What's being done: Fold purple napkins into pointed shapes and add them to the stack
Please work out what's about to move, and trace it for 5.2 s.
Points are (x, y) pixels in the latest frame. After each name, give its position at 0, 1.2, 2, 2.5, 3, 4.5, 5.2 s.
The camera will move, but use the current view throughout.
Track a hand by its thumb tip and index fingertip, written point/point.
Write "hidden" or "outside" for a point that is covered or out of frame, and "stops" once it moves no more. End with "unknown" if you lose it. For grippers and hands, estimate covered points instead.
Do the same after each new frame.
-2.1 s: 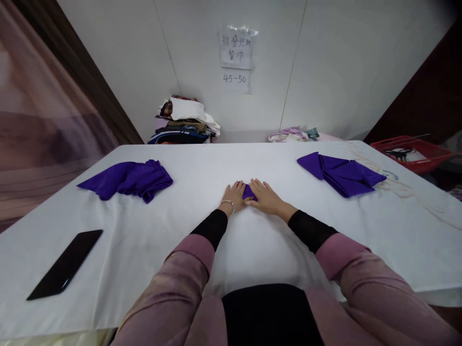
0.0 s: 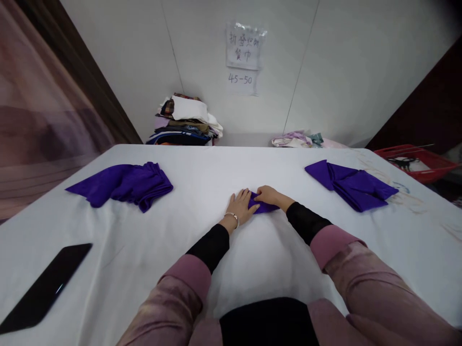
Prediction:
purple napkin folded into a small triangle: (260, 204) (241, 197) (241, 199) (239, 203) (241, 217) (276, 203) (292, 219)
left hand: (257, 204)/(251, 192) (233, 187)/(231, 180) (230, 189)/(229, 182) (227, 199)/(227, 196) (229, 210)/(230, 206) (267, 203)/(268, 191) unknown
right hand: (255, 200)/(256, 199) (250, 193)/(250, 182) (252, 197)/(254, 185) (227, 229)/(230, 209) (255, 215)/(256, 202) (308, 209)/(292, 209) (303, 221)/(300, 215)

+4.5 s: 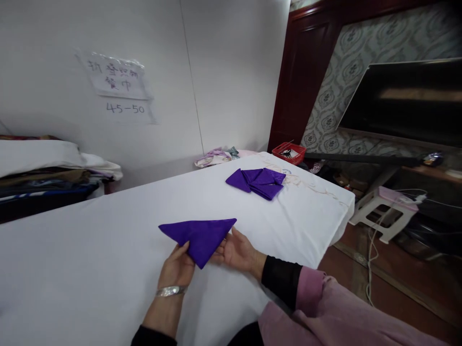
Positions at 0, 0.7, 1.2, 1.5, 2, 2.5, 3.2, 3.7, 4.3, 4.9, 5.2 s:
purple napkin folded into a small triangle: (200, 237) (222, 244) (229, 237) (230, 236) (235, 234) (275, 213) (292, 180) (289, 184) stops
right hand: (230, 226)/(217, 234) (232, 239)/(229, 234) (242, 244)/(237, 234) (247, 239)/(239, 233) (243, 237)/(240, 234) (281, 218)/(281, 210) (294, 181)/(294, 177) (290, 185)/(290, 182) (291, 189)/(289, 187) (278, 196)/(278, 188) (267, 207)/(264, 200)

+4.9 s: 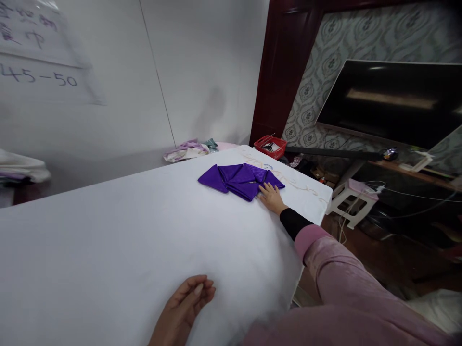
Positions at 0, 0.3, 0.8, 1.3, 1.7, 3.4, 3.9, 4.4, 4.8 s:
right hand: (259, 196)/(259, 187) (246, 211)/(243, 203) outside outside outside outside (145, 282)/(104, 331) (130, 308)/outside (116, 330)/outside

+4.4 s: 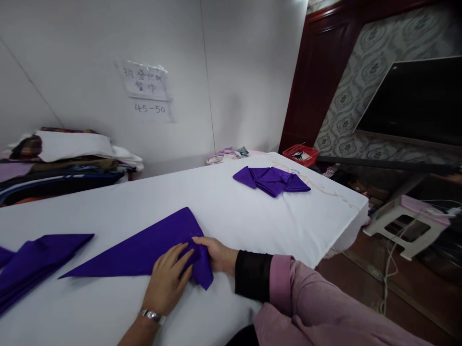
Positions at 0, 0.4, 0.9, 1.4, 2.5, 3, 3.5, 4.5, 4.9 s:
purple patterned napkin: (155, 250) (155, 249) (151, 248) (148, 249) (152, 254) (162, 256) (167, 257) (188, 256) (163, 244)
left hand: (188, 264)/(195, 251) (183, 268)/(197, 256) (169, 269)/(177, 255) (187, 268)/(190, 249) (161, 281)/(168, 279) (182, 268)/(171, 247) (136, 264)/(144, 255) (178, 252)/(179, 240) (85, 232)/(96, 227)
right hand: (193, 240)/(181, 256) (191, 242)/(183, 254) (181, 265)/(179, 244) (179, 274)/(174, 247) (181, 282)/(176, 255) (194, 246)/(192, 251) (200, 235)/(203, 236) (202, 235)/(186, 218) (221, 200)/(210, 199)

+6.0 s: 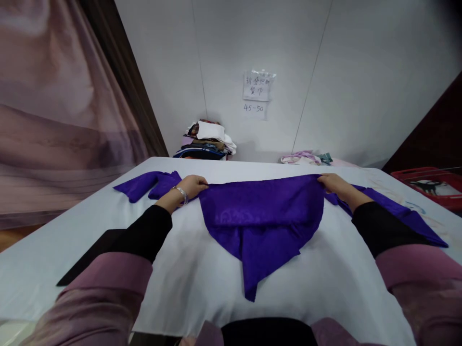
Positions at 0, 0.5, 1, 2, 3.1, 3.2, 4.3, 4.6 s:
purple patterned napkin: (261, 219) (256, 140) (265, 197) (264, 221) (289, 218) (293, 219) (288, 210) (285, 208)
left hand: (209, 187)/(208, 189) (187, 100)/(185, 98) (196, 210)/(195, 209) (191, 275)/(190, 280) (259, 188)/(262, 186) (276, 180)/(276, 180) (262, 180)/(258, 178) (248, 182)/(246, 181)
right hand: (318, 179)/(318, 183) (355, 110)/(350, 102) unknown

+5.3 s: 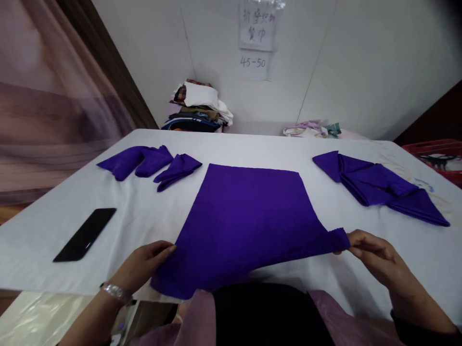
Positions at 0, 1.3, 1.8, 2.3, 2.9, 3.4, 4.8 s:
purple patterned napkin: (250, 216) (250, 223) (276, 222) (276, 215) (277, 208) stops
right hand: (349, 249)/(343, 248) (314, 241)/(310, 243) (287, 208)/(281, 193) (294, 196)/(293, 191) (297, 176)/(297, 179) (298, 172)/(299, 177) (296, 172)/(299, 175)

